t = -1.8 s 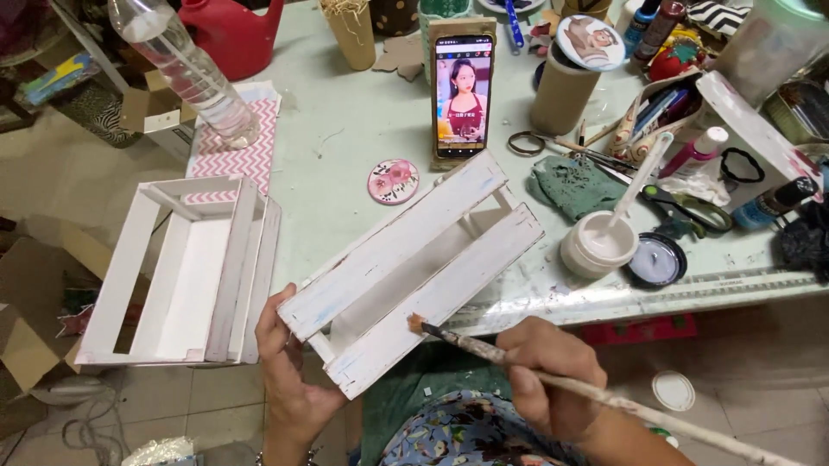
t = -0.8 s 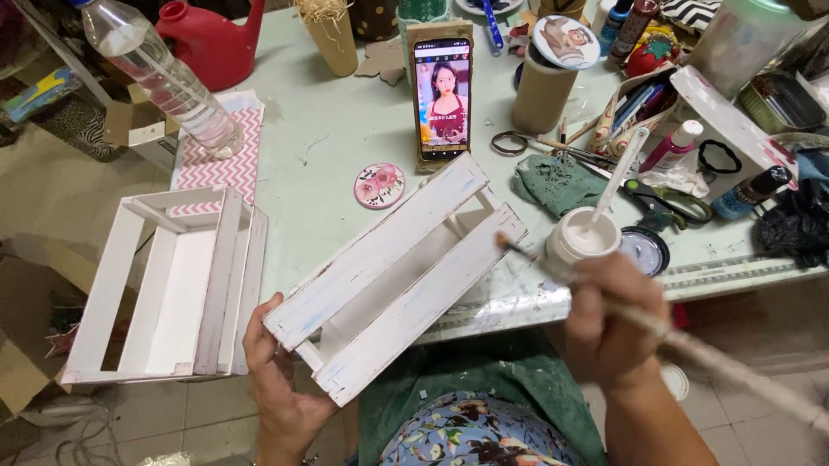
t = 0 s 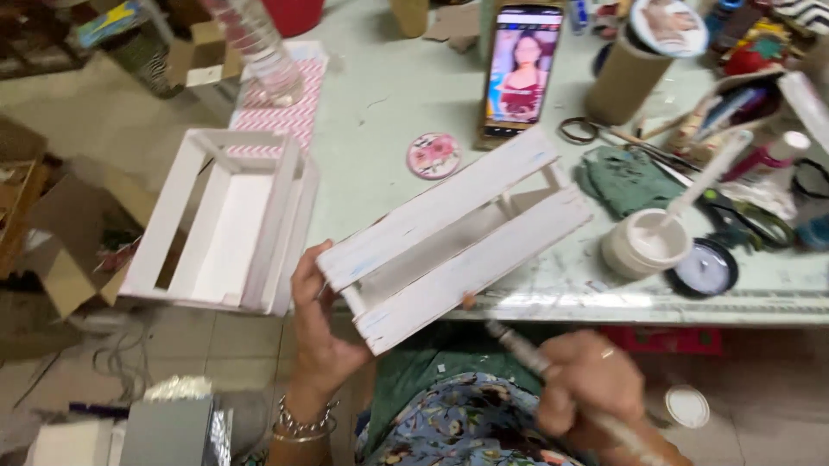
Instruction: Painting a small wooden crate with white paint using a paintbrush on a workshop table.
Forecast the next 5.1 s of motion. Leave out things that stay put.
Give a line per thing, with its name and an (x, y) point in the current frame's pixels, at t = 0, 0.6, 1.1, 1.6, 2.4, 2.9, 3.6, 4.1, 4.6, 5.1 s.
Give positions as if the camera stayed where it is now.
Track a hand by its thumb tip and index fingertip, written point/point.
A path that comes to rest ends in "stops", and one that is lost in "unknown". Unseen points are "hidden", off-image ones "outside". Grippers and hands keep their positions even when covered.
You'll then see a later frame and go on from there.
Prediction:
white wooden crate with blue marks: (453, 241) (449, 239) (447, 242) (443, 254) (447, 251) (449, 251) (450, 248) (451, 248) (439, 245) (431, 251)
long wooden paintbrush: (583, 395) (700, 308) (568, 384) (655, 301) (625, 345) (752, 263) (719, 306) (750, 248) (464, 429) (491, 367)
left hand: (403, 332)/(328, 255) (397, 330)/(321, 262) (400, 338)/(318, 267) (397, 336)/(322, 277) (399, 334)/(322, 271) (402, 336)/(324, 267) (400, 335)/(328, 266) (404, 335)/(322, 261) (396, 342)/(318, 268) (393, 342)/(317, 270)
right hand: (555, 383)/(553, 383) (723, 314)/(735, 320) (538, 351)/(517, 374) (621, 275)/(621, 288) (593, 297)/(574, 321) (683, 227)/(682, 231) (623, 268)/(611, 268) (710, 219)/(715, 224) (439, 417)/(440, 404) (454, 349)/(458, 345)

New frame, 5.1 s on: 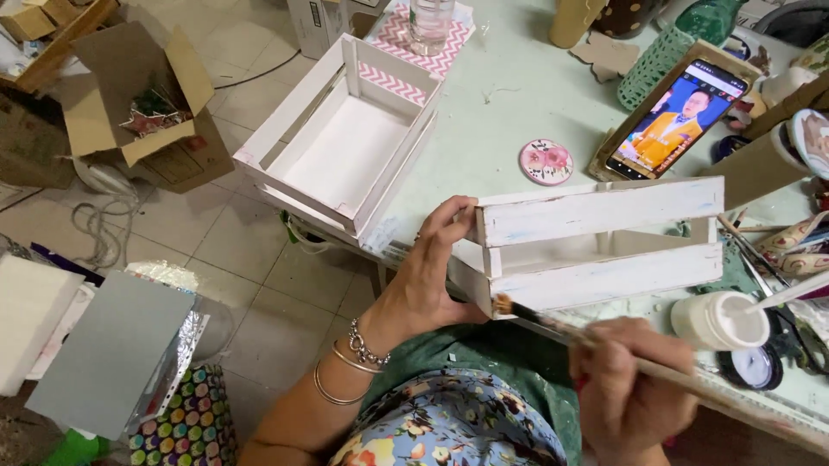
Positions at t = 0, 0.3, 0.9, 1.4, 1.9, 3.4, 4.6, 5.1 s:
long wooden paintbrush: (661, 370) (652, 343) (653, 345) (658, 364) (723, 367) outside outside outside
right hand: (624, 341)/(617, 339) (611, 315)/(611, 316) (589, 319)/(595, 314) (593, 333)/(593, 331) (680, 328)/(666, 341) (798, 295)/(789, 303) outside/(812, 342) outside

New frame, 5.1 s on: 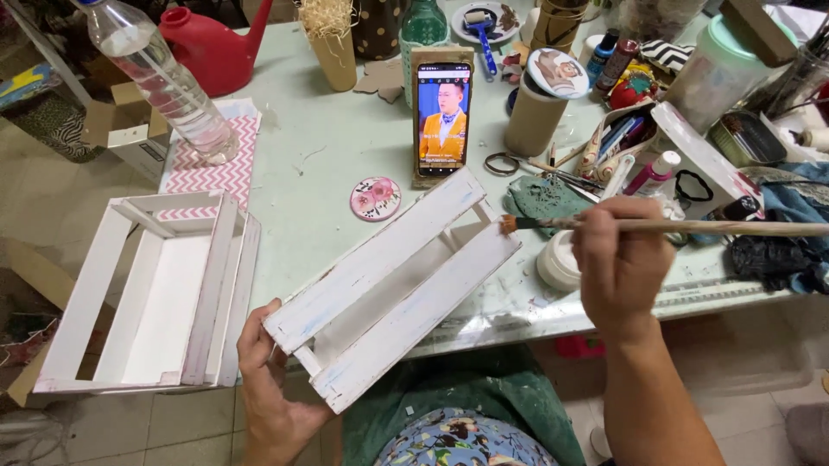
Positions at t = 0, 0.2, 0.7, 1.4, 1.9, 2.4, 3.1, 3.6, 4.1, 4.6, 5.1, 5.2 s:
white wooden crate with blue marks: (392, 289) (394, 292) (395, 293) (398, 298) (410, 296) (399, 300) (395, 301) (397, 305) (386, 304) (358, 319) (362, 317) (366, 316)
long wooden paintbrush: (667, 227) (654, 259) (643, 221) (645, 225) (583, 303) (572, 313) (621, 238) (570, 224) (444, 350) (394, 398) (402, 387) (402, 390)
left hand: (356, 383)/(277, 329) (356, 384)/(279, 329) (353, 378)/(275, 329) (360, 385)/(276, 334) (322, 348)/(293, 321) (363, 390)/(278, 340) (363, 396)/(274, 343) (362, 400)/(277, 350) (358, 404)/(273, 344) (341, 420)/(269, 353) (350, 409)/(268, 353) (352, 409)/(269, 351)
right hand: (595, 215)/(591, 224) (576, 228)/(575, 233) (554, 200)/(561, 209) (570, 203)/(576, 212) (511, 267)/(502, 264) (513, 282)/(501, 299) (563, 217)/(561, 224) (508, 209)/(509, 217) (392, 334)/(396, 322) (346, 386)/(359, 373) (360, 378)/(377, 363) (363, 377)/(380, 365)

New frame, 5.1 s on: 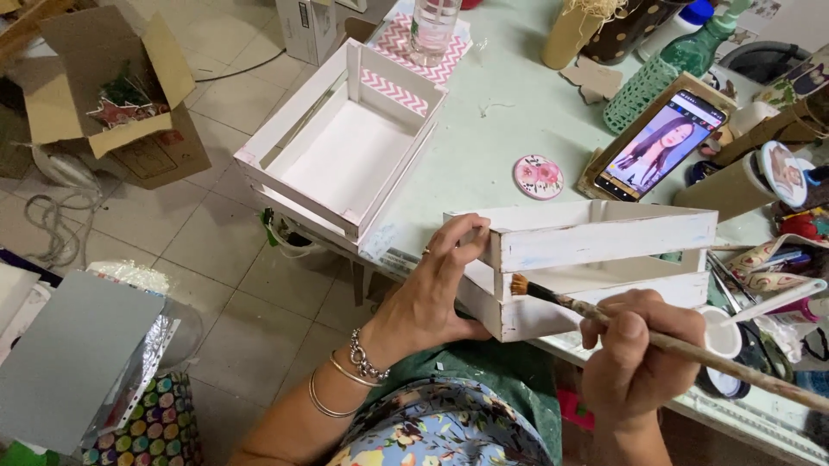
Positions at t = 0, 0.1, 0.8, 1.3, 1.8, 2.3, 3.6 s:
white wooden crate with blue marks: (592, 268) (592, 269) (590, 285) (580, 294) (582, 303) (588, 310) (513, 319)
long wooden paintbrush: (667, 344) (664, 346) (694, 422) (551, 450) outside outside outside
left hand: (504, 334)/(489, 248) (502, 335)/(489, 246) (508, 333)/(500, 273) (510, 350)/(510, 355) (507, 372)/(520, 368) (519, 391)/(527, 377) (435, 380)/(431, 355)
right hand: (626, 316)/(627, 313) (628, 316)/(630, 316) (660, 386)/(649, 407) (555, 464)/(557, 464) (620, 456)/outside (636, 461)/outside (729, 428)/(722, 439)

